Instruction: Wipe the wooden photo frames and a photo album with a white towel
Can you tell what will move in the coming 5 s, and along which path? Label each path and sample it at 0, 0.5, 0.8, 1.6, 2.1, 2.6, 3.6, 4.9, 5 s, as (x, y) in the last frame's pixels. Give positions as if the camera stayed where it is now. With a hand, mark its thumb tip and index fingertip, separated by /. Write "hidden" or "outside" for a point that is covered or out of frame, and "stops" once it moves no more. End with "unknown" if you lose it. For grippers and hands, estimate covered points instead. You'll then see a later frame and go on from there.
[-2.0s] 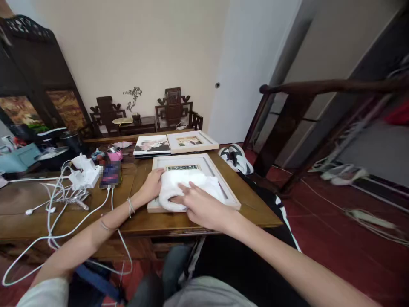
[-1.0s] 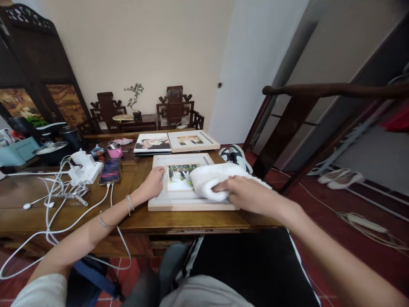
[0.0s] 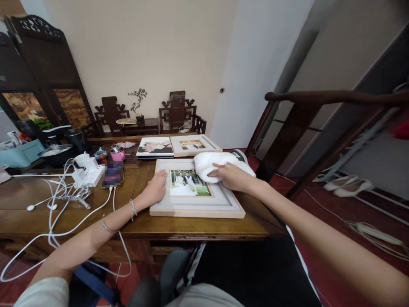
white towel: (217, 165) (216, 162) (228, 180) (219, 183) (207, 162) (202, 195) (189, 177) (225, 191) (207, 192)
left hand: (161, 184)/(169, 175) (162, 184)/(170, 176) (162, 182)/(170, 174) (162, 181)/(171, 174) (159, 184)/(171, 175) (161, 184)/(170, 174) (171, 175)/(174, 171) (167, 180)/(171, 173) (168, 179)/(171, 172)
right hand: (230, 177)/(208, 178) (223, 173)/(204, 170) (243, 196)/(214, 193) (226, 200)/(203, 201) (207, 178)/(190, 167) (211, 212)/(185, 209) (189, 192)/(174, 187) (225, 211)/(208, 212) (204, 212)/(189, 213)

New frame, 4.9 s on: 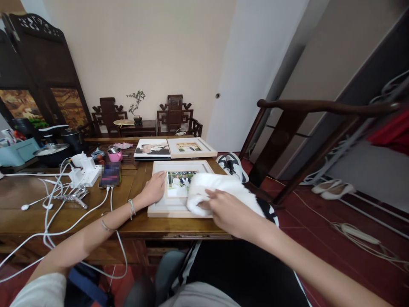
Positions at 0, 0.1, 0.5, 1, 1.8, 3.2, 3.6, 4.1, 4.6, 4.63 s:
white towel: (219, 191) (202, 192) (236, 193) (214, 164) (210, 164) (213, 169) (220, 186) (189, 193) (208, 167) (206, 164)
right hand: (218, 210)/(203, 212) (199, 211)/(185, 213) (232, 217)/(209, 207) (215, 175)/(200, 169) (214, 173)/(200, 172) (225, 185)/(201, 175) (235, 203)/(208, 196) (193, 211)/(172, 205) (216, 178)/(197, 172) (212, 176)/(194, 170)

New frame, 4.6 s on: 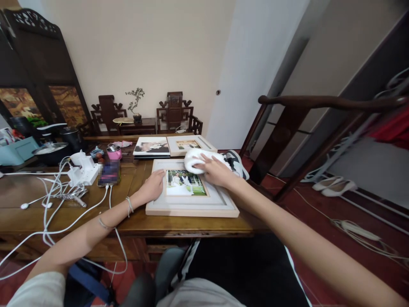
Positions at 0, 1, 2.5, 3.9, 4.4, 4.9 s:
white towel: (206, 162) (199, 162) (197, 158) (184, 184) (222, 188) (205, 191)
right hand: (211, 174)/(194, 168) (205, 172)/(188, 167) (199, 171)/(181, 163) (189, 200)/(167, 198) (229, 206)/(204, 205) (209, 207)/(186, 207)

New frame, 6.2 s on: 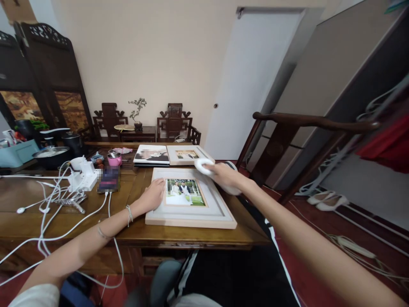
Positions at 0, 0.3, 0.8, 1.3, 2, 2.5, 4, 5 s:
white towel: (215, 172) (172, 170) (202, 171) (214, 184) (219, 199) (217, 191) (219, 202) (192, 170)
left hand: (163, 189)/(167, 184) (165, 188)/(168, 186) (164, 188)/(168, 186) (156, 191)/(167, 182) (155, 190)/(166, 181) (162, 187)/(164, 180) (161, 187)/(166, 181) (164, 187)/(167, 180)
right hand: (216, 177)/(199, 170) (171, 179)/(161, 177) (200, 177)/(193, 177) (222, 193)/(207, 193) (232, 214)/(212, 211) (219, 207)/(204, 201) (222, 219)/(207, 218) (195, 177)/(185, 179)

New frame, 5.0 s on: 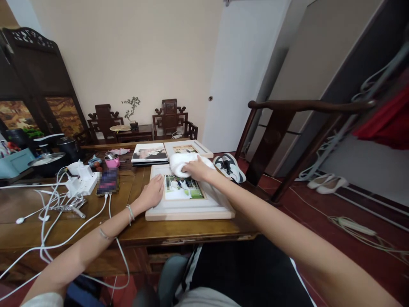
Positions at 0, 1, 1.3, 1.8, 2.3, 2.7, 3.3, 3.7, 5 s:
white towel: (190, 165) (206, 168) (218, 193) (206, 166) (218, 191) (206, 169) (205, 193) (218, 192) (193, 153)
right hand: (194, 171)/(184, 174) (205, 179)/(195, 176) (234, 209)/(212, 209) (205, 176)/(194, 170) (226, 208)/(205, 200) (209, 181)/(197, 176) (203, 211)/(189, 210) (233, 213)/(213, 213) (198, 168)/(188, 162)

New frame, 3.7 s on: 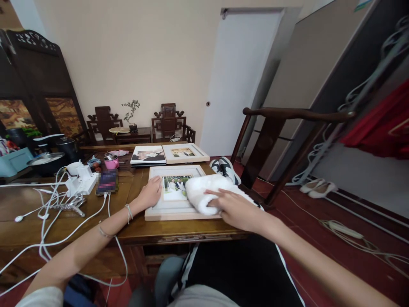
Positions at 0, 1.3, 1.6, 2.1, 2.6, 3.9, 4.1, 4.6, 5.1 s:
white towel: (213, 193) (190, 155) (173, 169) (209, 190) (197, 165) (200, 207) (191, 194) (185, 188) (177, 176)
left hand: (161, 186)/(164, 179) (161, 186)/(164, 181) (162, 184)/(165, 181) (159, 186)/(164, 181) (162, 185)/(164, 181) (164, 187)/(166, 181) (164, 187)/(166, 180) (166, 181)/(167, 174) (162, 178)/(162, 171)
right hand: (227, 212)/(209, 213) (195, 170)/(186, 164) (174, 176)/(164, 174) (229, 204)/(209, 204) (199, 173)/(188, 170) (214, 224)/(192, 226) (197, 207)/(177, 203) (189, 200)/(170, 201) (167, 187)/(157, 183)

